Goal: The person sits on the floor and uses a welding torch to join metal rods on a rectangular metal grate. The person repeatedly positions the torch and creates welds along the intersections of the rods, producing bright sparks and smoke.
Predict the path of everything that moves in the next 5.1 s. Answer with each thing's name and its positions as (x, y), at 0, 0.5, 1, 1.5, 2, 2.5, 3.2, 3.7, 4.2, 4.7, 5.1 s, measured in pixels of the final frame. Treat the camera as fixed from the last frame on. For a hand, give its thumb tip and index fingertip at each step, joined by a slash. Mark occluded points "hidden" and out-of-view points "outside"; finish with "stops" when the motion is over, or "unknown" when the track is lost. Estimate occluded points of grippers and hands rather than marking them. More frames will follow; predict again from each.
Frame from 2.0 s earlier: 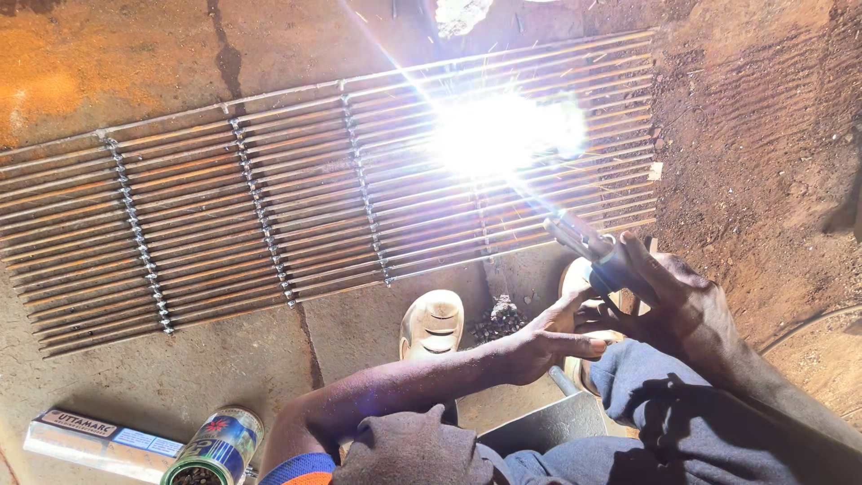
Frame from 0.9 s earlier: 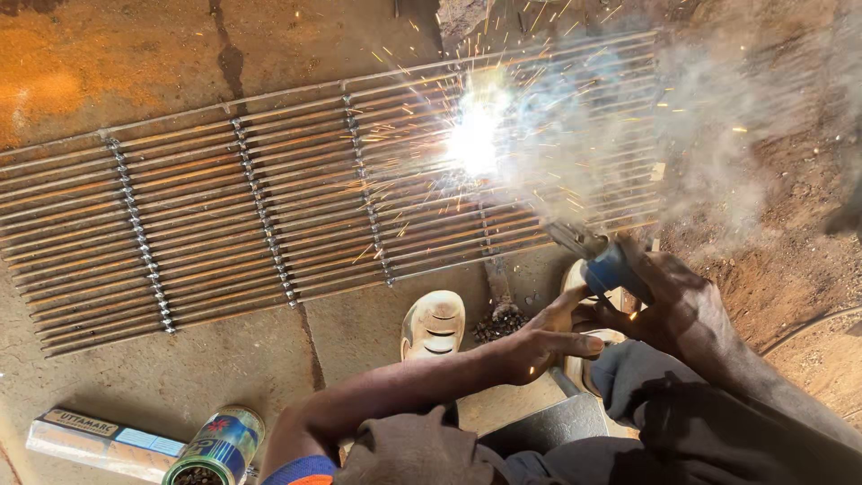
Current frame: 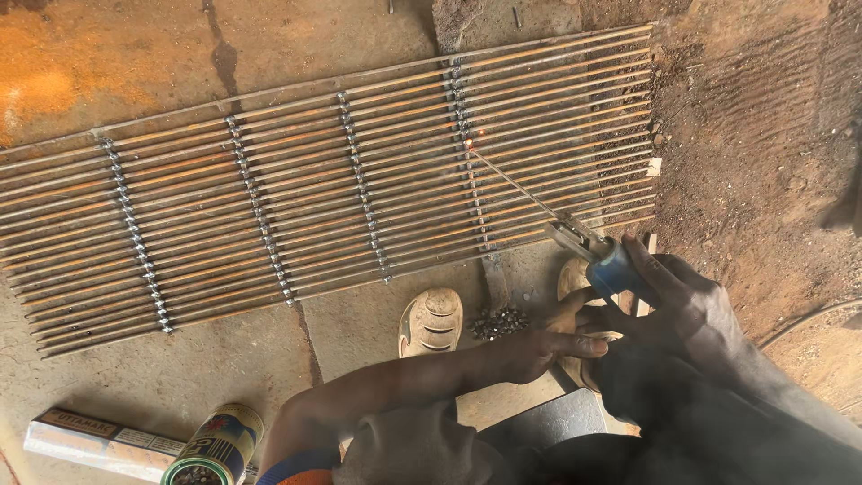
right hand: (616, 313)/(630, 241) (605, 314)/(625, 236) (605, 312)/(625, 239) (603, 315)/(624, 240) (598, 314)/(622, 234) (612, 308)/(631, 240) (610, 318)/(630, 245) (608, 319)/(628, 244) stops

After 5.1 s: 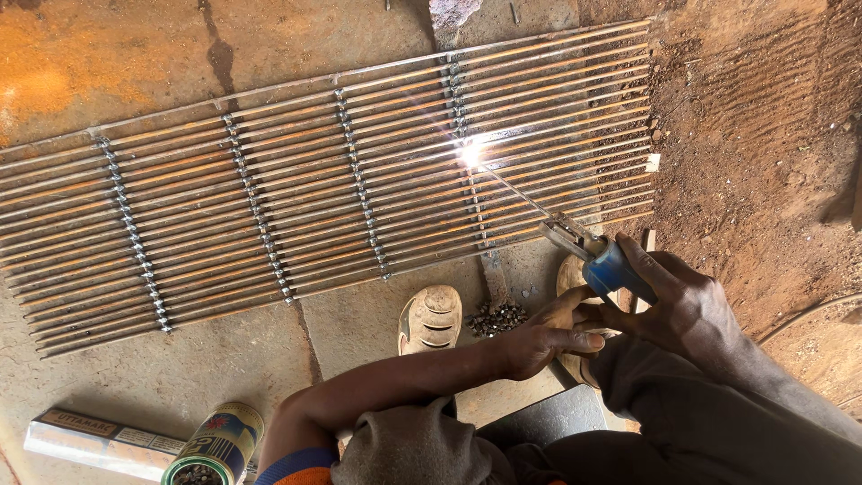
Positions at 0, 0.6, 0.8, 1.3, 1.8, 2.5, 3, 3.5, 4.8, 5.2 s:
left hand: (597, 341)/(612, 294) (591, 343)/(610, 293) (588, 343)/(605, 293) (589, 336)/(605, 289) (586, 335)/(601, 287) (601, 347)/(616, 299) (600, 346)/(613, 299) (599, 345)/(613, 298) (585, 358)/(606, 337) (589, 337)/(602, 294)

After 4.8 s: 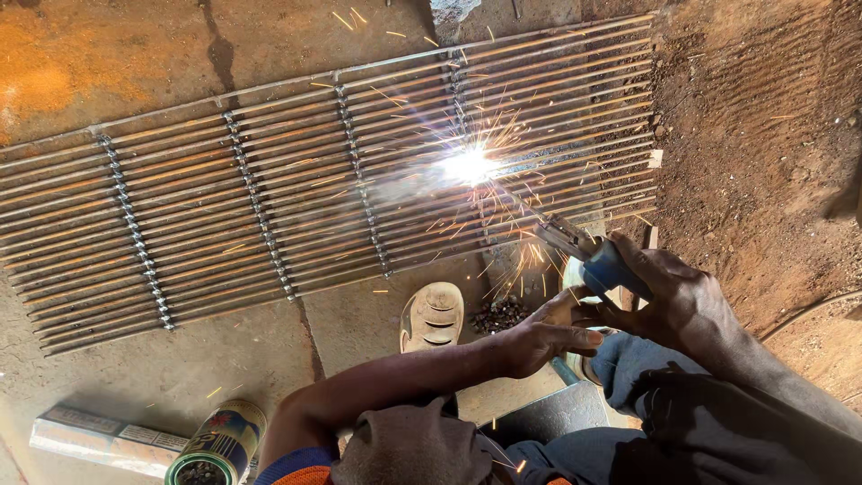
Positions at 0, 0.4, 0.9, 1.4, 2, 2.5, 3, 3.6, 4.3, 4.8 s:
left hand: (587, 355)/(608, 334) (591, 334)/(604, 291) (610, 346)/(623, 299) (602, 342)/(616, 306) (601, 340)/(615, 305) (601, 339)/(616, 305) (593, 341)/(611, 307) (583, 351)/(603, 333) (604, 344)/(620, 307) (602, 345)/(616, 307)
right hand: (609, 311)/(621, 236) (603, 307)/(616, 236) (632, 310)/(632, 243) (609, 319)/(614, 246) (610, 321)/(620, 249) (618, 323)/(615, 258) (604, 317)/(616, 247) (612, 314)/(619, 246) (614, 323)/(622, 248) (615, 324)/(618, 247)

